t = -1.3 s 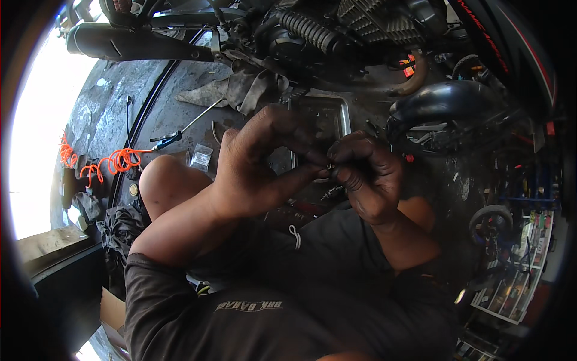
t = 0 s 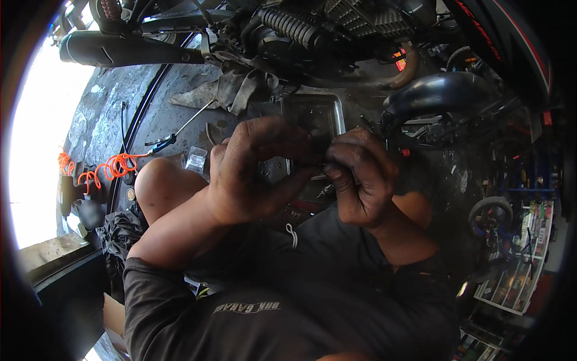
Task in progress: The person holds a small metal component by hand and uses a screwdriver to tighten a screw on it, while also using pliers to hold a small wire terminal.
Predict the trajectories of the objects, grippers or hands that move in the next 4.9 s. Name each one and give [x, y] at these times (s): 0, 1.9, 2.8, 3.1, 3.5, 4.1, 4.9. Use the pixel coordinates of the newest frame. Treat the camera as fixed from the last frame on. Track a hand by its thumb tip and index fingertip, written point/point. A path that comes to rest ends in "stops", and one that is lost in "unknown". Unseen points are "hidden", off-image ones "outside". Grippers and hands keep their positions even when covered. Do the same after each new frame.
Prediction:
small metal terminal with copper wire and screw: [324, 165] [238, 124] [279, 177] [302, 223] stops
long screwdriver with green and black handle: hidden hidden [374, 221] [359, 265] [354, 266] [356, 262] [360, 262]
left hand: [308, 169]/[287, 123] [222, 120]/[227, 105] [278, 160]/[282, 148] [298, 215]/[297, 207] [298, 212]/[300, 204] [298, 210]/[300, 204] [302, 213]/[303, 208]
right hand: [327, 161]/[330, 155] [261, 198]/[254, 173] [393, 278]/[406, 256] [380, 303]/[386, 289] [377, 305]/[381, 293] [379, 301]/[382, 289] [384, 297]/[387, 286]

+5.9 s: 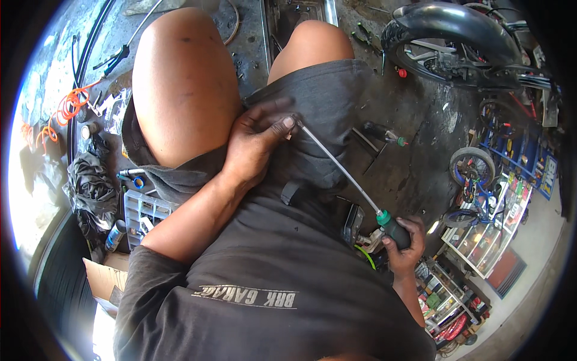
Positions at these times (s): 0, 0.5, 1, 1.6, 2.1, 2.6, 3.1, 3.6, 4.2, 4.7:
small metal terminal with copper wire and screw: [293, 127] [294, 123] [287, 123] [225, 90] [245, 100] [268, 111] hidden hidden [231, 70] [280, 81]
long screwdriver with green and black handle: [359, 188] [360, 186] [348, 188] [327, 167] [335, 148] hidden hidden hidden hidden hidden
needle-nose pliers with green and black handles: [365, 38] [365, 38] [365, 38] [365, 38] [365, 38] [367, 33] hidden hidden [442, 193] [377, 175]
left hand: [290, 118]/[292, 112] [281, 119]/[295, 114] [279, 121]/[286, 114] [213, 101]/[225, 88] [189, 98]/[202, 86] [252, 114]/[258, 106] [332, 136]/[336, 126] [273, 146]/[292, 129] [241, 94]/[213, 38] [266, 105]/[270, 73]
right hand: [382, 237]/[400, 223] [383, 234]/[402, 225] [374, 231]/[388, 217] [316, 194]/[327, 190] [331, 156]/[339, 149] [363, 34]/[364, 38] [389, 81]/[390, 84] [415, 122]/[415, 120] [415, 207]/[424, 146] [366, 175]/[358, 136]

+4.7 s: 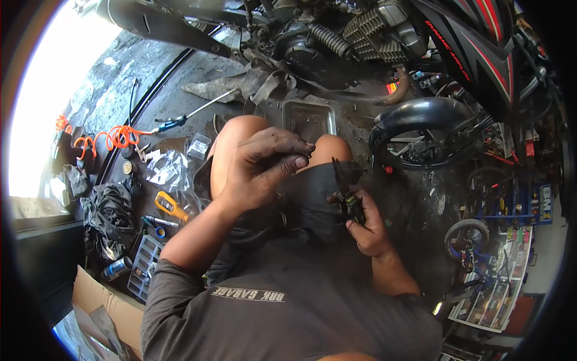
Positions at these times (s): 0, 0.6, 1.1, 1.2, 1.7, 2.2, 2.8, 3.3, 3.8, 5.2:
small metal terminal with copper wire and screw: [307, 155] [305, 170] [299, 176] [300, 177] [304, 179] [298, 166] [284, 149] [326, 167] [331, 184] [332, 185]
needle-nose pliers with green and black handles: [347, 196] [341, 192] [343, 186] [343, 187] [348, 187] [344, 190] [310, 184] [320, 206] [315, 215] [314, 211]
left hand: [301, 164]/[305, 152] [291, 171]/[306, 161] [286, 177]/[301, 165] [286, 178]/[301, 166] [288, 181]/[302, 176] [297, 180]/[292, 138] [313, 212]/[329, 198] [307, 227]/[314, 234] [306, 254]/[324, 236] [309, 246]/[319, 236]
right hand: [350, 224]/[342, 197] [366, 209]/[358, 193] [359, 201]/[356, 191] [359, 201]/[357, 190] [359, 202]/[358, 189] [356, 215]/[354, 202] [309, 221]/[320, 203] [344, 165]/[334, 152] [339, 180]/[339, 177] [341, 184]/[340, 179]

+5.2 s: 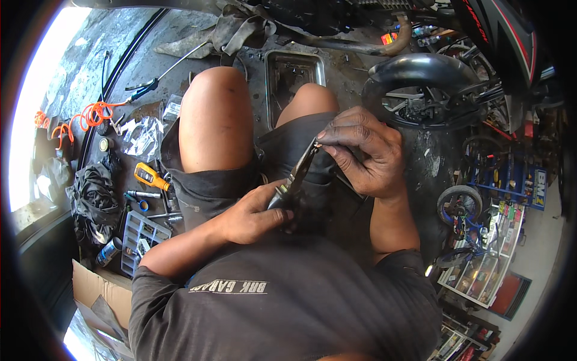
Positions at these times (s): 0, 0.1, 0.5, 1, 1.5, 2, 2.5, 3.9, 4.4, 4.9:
small metal terminal with copper wire and screw: [317, 145] [317, 145] [313, 145] [313, 147] [303, 160] [305, 159] [305, 158] hidden [281, 132] [293, 143]
long screwdriver with green and black handle: hidden hidden hidden hidden hidden hidden hidden [322, 201] [327, 210] [361, 194]
needle-nose pliers with green and black handles: [288, 187] [288, 188] [285, 191] [288, 188] [290, 184] [289, 182] [288, 183] [274, 153] [267, 158] [277, 163]
left hand: [292, 218]/[305, 205] [293, 219]/[303, 207] [280, 228]/[297, 211] [276, 226]/[310, 201] [284, 217]/[315, 188] [285, 214]/[310, 183] [286, 217]/[309, 185] [273, 181]/[277, 171] [275, 187]/[278, 175] [281, 192]/[285, 179]
right hand: [328, 144]/[327, 138] [328, 145]/[327, 138] [323, 147]/[321, 139] [322, 150]/[325, 143] [314, 162]/[317, 156] [315, 161]/[315, 152] [315, 159]/[319, 150] [319, 212]/[327, 205] [323, 227]/[331, 221] [396, 218]/[401, 199]

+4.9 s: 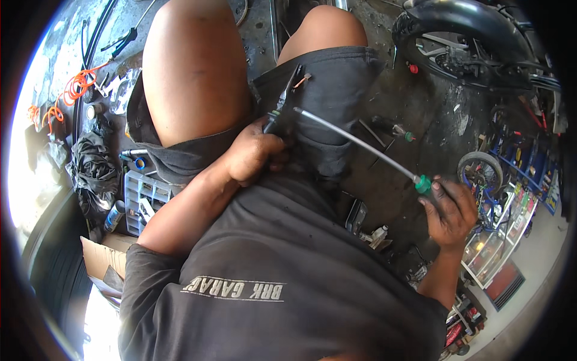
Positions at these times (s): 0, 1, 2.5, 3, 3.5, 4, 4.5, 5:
long screwdriver with green and black handle: [388, 160] [396, 148] [399, 146] [395, 147] [394, 150] [394, 151] [393, 149] [389, 153]
right hand: [425, 198]/[437, 180] [448, 189]/[446, 181] [446, 201]/[465, 179] [442, 207]/[467, 181] [454, 210]/[468, 174] [462, 206]/[468, 177] [448, 212]/[467, 185] [455, 206]/[451, 189]

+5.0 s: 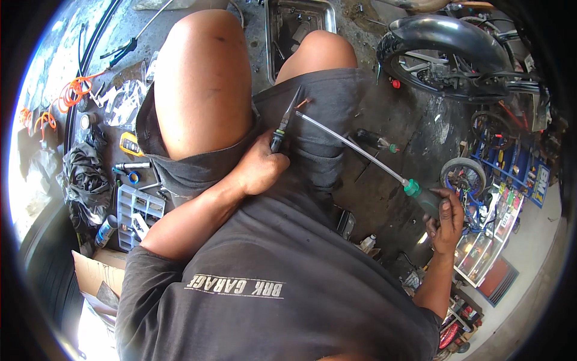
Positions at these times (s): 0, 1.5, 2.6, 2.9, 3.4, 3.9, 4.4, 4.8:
small metal terminal with copper wire and screw: [302, 106] [308, 108] [341, 154] [342, 158] [326, 193] [295, 135] [271, 110] [264, 105]
long screwdriver with green and black handle: [379, 163] [370, 166] [385, 193] [387, 193] [382, 198] [375, 187] [375, 182] [378, 181]
needle-nose pliers with green and black handles: [282, 128] [286, 130] [311, 160] [309, 163] [292, 177] [271, 145] [255, 137] [252, 133]
left hand: [283, 162]/[289, 148] [282, 161]/[288, 131] [286, 176]/[291, 142] [284, 178]/[290, 145] [285, 174]/[286, 149] [266, 161]/[278, 122] [264, 167]/[274, 108] [263, 165]/[273, 135]
right hand: [440, 205]/[436, 191] [433, 214]/[426, 199] [409, 195]/[394, 186] [401, 200]/[392, 181] [413, 200]/[406, 176] [448, 209]/[434, 188] [460, 230]/[458, 200] [460, 232]/[460, 202]

